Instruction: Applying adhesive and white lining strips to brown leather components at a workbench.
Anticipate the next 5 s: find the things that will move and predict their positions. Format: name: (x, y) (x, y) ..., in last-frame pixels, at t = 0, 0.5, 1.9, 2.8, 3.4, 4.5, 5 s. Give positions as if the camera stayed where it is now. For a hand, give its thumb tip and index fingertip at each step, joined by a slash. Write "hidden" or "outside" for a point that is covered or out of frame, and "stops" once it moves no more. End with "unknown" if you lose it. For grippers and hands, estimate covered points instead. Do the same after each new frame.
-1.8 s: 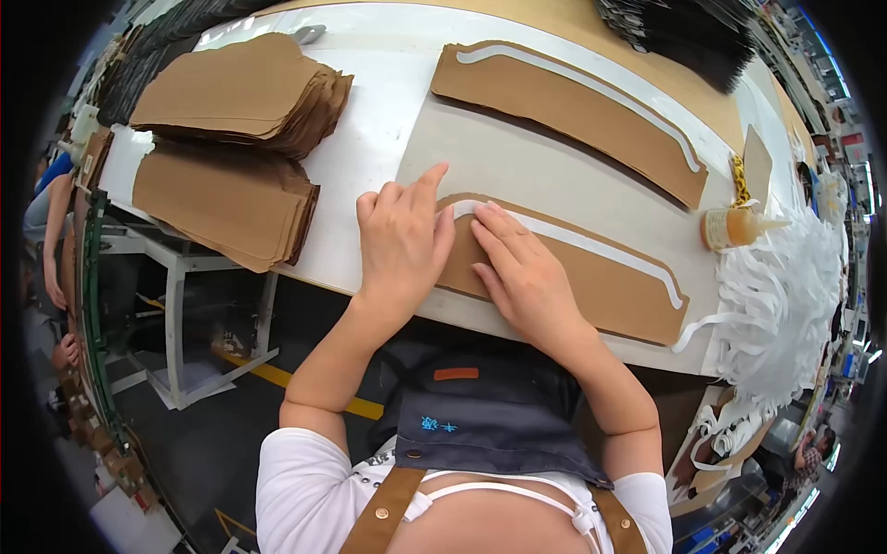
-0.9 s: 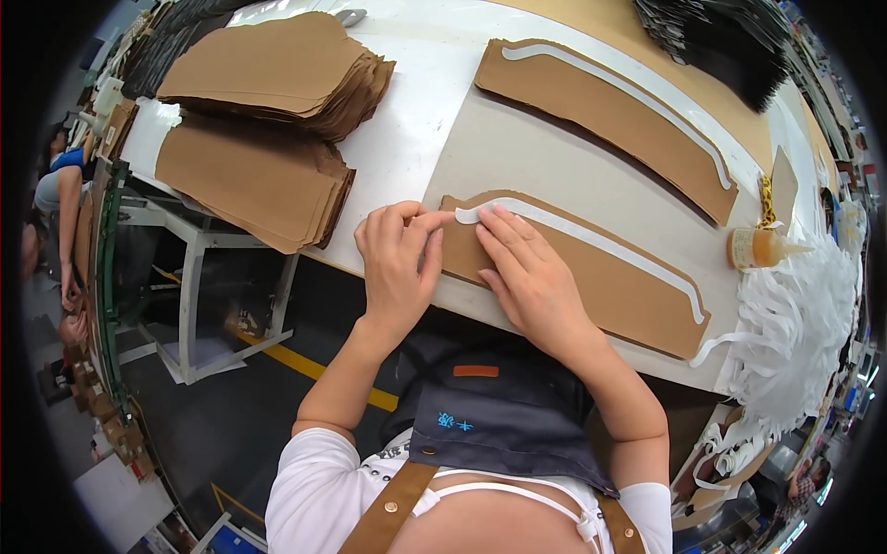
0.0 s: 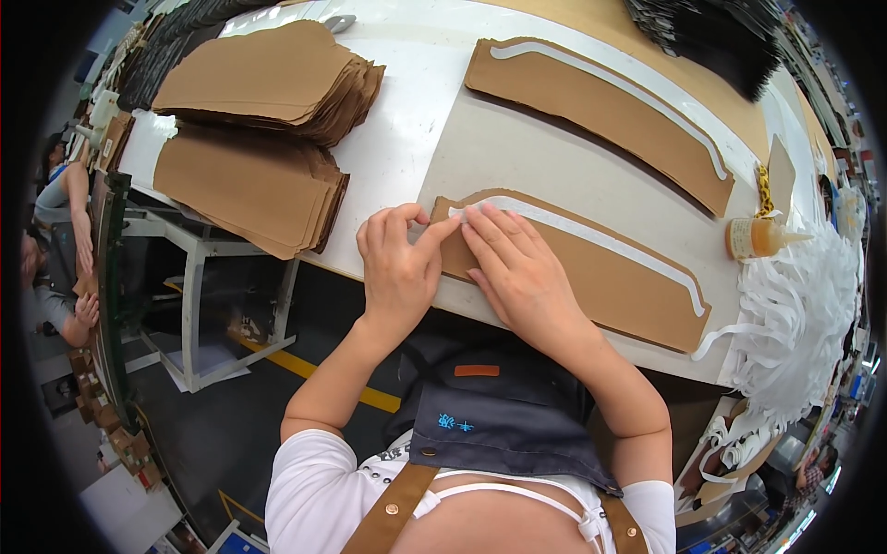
left hand: (429, 240)/(455, 218) (465, 244)/(483, 209) (457, 276)/(470, 239) (457, 277)/(465, 237) (502, 270)/(516, 208) (523, 270)/(506, 202) (479, 277)/(456, 208)
right hand: (475, 272)/(474, 225) (514, 263)/(507, 221) (497, 260)/(487, 222) (494, 268)/(476, 226) (518, 260)/(517, 211) (668, 321)/(683, 299) (637, 342)/(655, 320)

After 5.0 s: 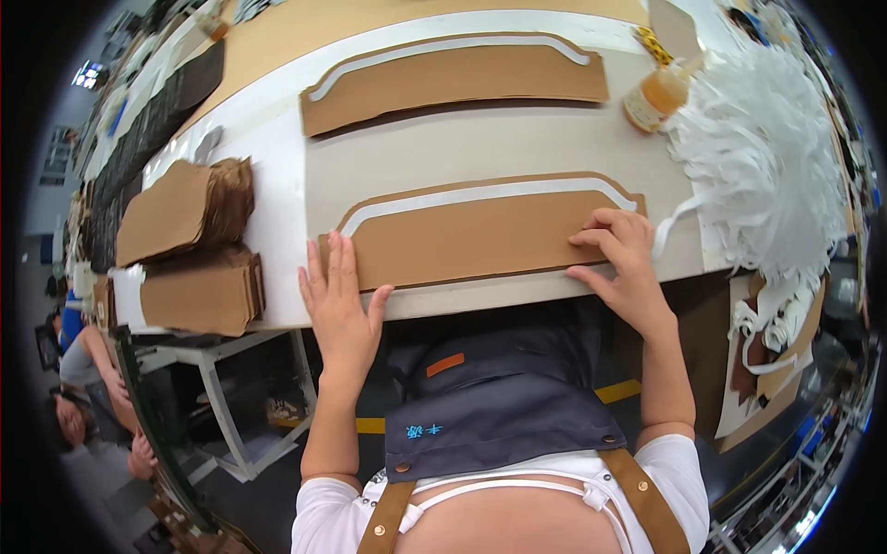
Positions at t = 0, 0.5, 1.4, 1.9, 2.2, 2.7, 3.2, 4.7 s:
brown leather panel with white lining strip: (478, 235) (467, 235) (486, 257) (491, 257) (491, 257) (480, 224) (448, 80) (453, 78)
left hand: (391, 284)/(344, 237) (366, 275)/(319, 236) (355, 273)/(330, 260) (349, 265)/(330, 255) (342, 257)/(330, 256) (325, 239)/(312, 211) (314, 91)/(303, 76) (291, 142)/(288, 122)
right hand: (577, 272)/(582, 242) (585, 261)/(588, 252) (632, 224)/(642, 197) (637, 213)/(640, 203) (632, 210)/(639, 207) (625, 181)/(627, 153) (575, 53)/(579, 35) (668, 95)/(651, 86)

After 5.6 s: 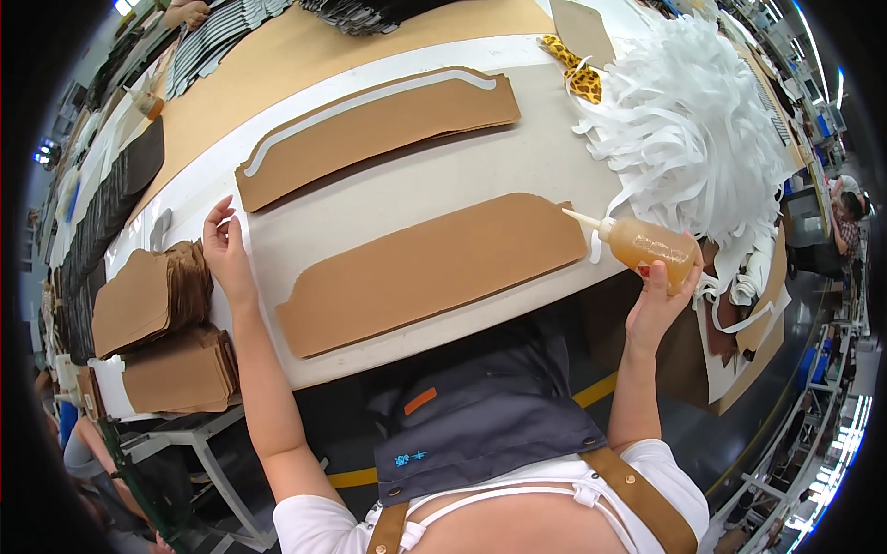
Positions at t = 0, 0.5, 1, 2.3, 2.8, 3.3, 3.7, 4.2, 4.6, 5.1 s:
amber glue squeeze bottle: (649, 248) (645, 255) (643, 257) (634, 262) (618, 253) (597, 249) (564, 254) (506, 265) (460, 274) (411, 285)
right hand: (656, 257)/(686, 239) (650, 261)/(682, 245) (652, 263)/(680, 247) (633, 274)/(672, 252) (616, 263)/(658, 239) (595, 262)/(639, 232) (558, 270)/(612, 230) (499, 288)/(558, 228) (453, 303)/(513, 232) (406, 318)/(458, 240)

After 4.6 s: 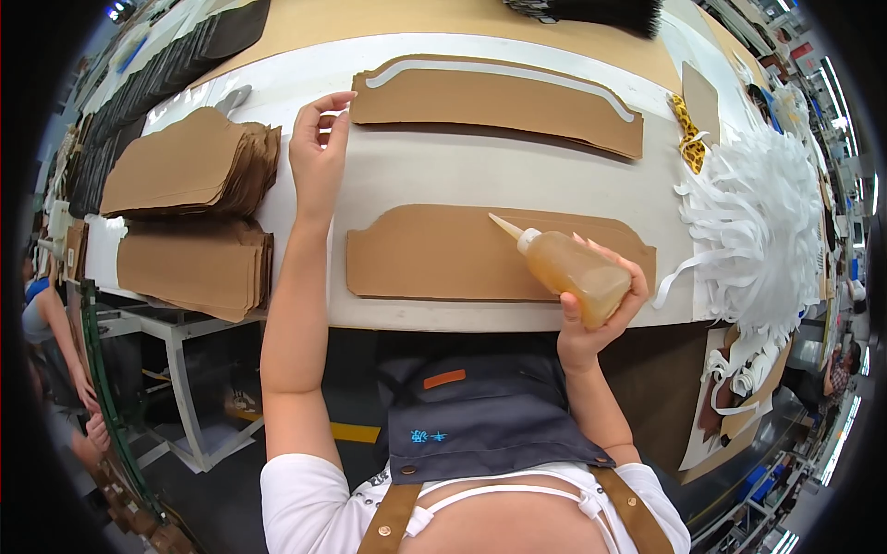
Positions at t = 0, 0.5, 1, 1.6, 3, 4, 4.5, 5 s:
amber glue squeeze bottle: (574, 273) (530, 266) (491, 259) (464, 263) (679, 157) (679, 168) stops
white lining strip: hidden hidden hidden hidden hidden (771, 257) (807, 280) (582, 276)
left hand: (346, 116)/(352, 100) (348, 114)/(356, 102) (342, 109)/(350, 95) (347, 108)/(353, 88) (322, 112)/(327, 94) (320, 114)/(326, 99) (547, 266)/(568, 268) (563, 255)/(580, 239)
right hand: (556, 297)/(625, 255) (508, 295)/(584, 242) (473, 291)/(550, 229) (453, 297)/(523, 224) (681, 166)/(659, 139) (783, 252)/(775, 244) (823, 285)/(799, 278) (645, 332)/(648, 332)

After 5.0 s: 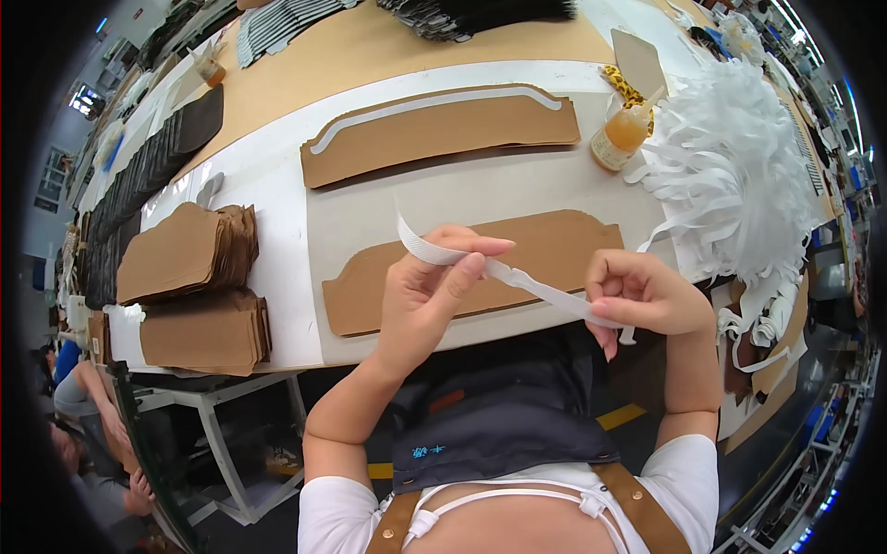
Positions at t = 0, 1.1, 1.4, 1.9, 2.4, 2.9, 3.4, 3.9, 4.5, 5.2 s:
white lining strip: (510, 276) (472, 254) (468, 243) (464, 239) (464, 240) (464, 241) (464, 240) (482, 236) stops
left hand: (482, 262)/(501, 241) (428, 260)/(424, 238) (425, 249)/(420, 224) (421, 247)/(417, 222) (422, 246)/(420, 221) (423, 246)/(424, 221) (433, 256)/(481, 236) (422, 259)/(479, 237) stops
right hand: (595, 314)/(603, 313) (531, 245)/(551, 245) (525, 234)/(544, 234) (519, 227)/(540, 229) (522, 227)/(540, 227) (522, 228)/(541, 227) (521, 228)/(539, 227) (567, 218)/(585, 224) (576, 222)/(589, 228) (574, 225)/(566, 214)

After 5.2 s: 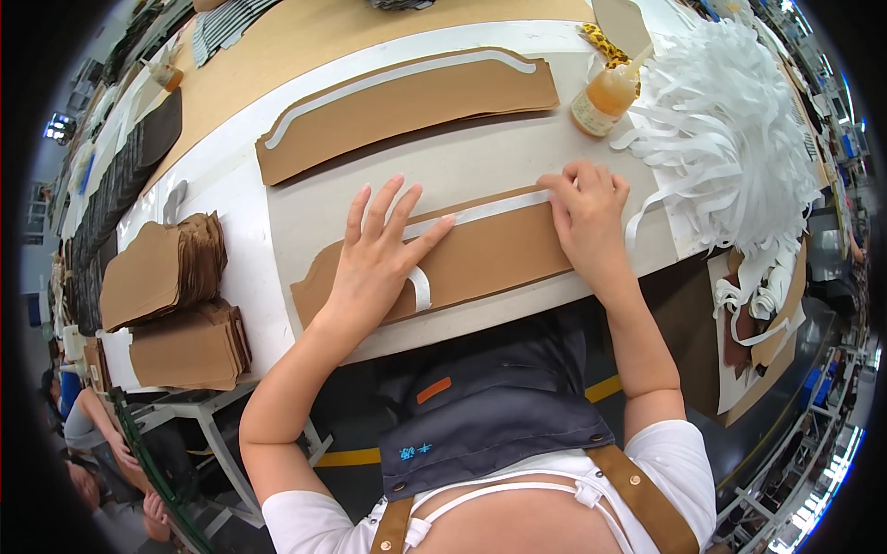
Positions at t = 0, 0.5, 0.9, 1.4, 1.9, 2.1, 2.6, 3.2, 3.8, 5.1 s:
white lining strip: (459, 216) (459, 217) (461, 216) (459, 217) (496, 206) (459, 217) (456, 218) (458, 216) (456, 217) (447, 219)
left hand: (389, 243)/(451, 219) (394, 246)/(450, 218) (399, 244)/(452, 218) (388, 246)/(449, 220) (450, 256)/(494, 213) (535, 246)/(555, 210) (552, 246)/(564, 206) (552, 244)/(569, 207) (553, 242)/(573, 208) (555, 240)/(565, 198)
right hand: (558, 198)/(548, 187) (563, 221)/(546, 190) (502, 250)/(492, 218) (528, 239)/(527, 208) (591, 210)/(604, 205) (586, 208)/(597, 211) unknown

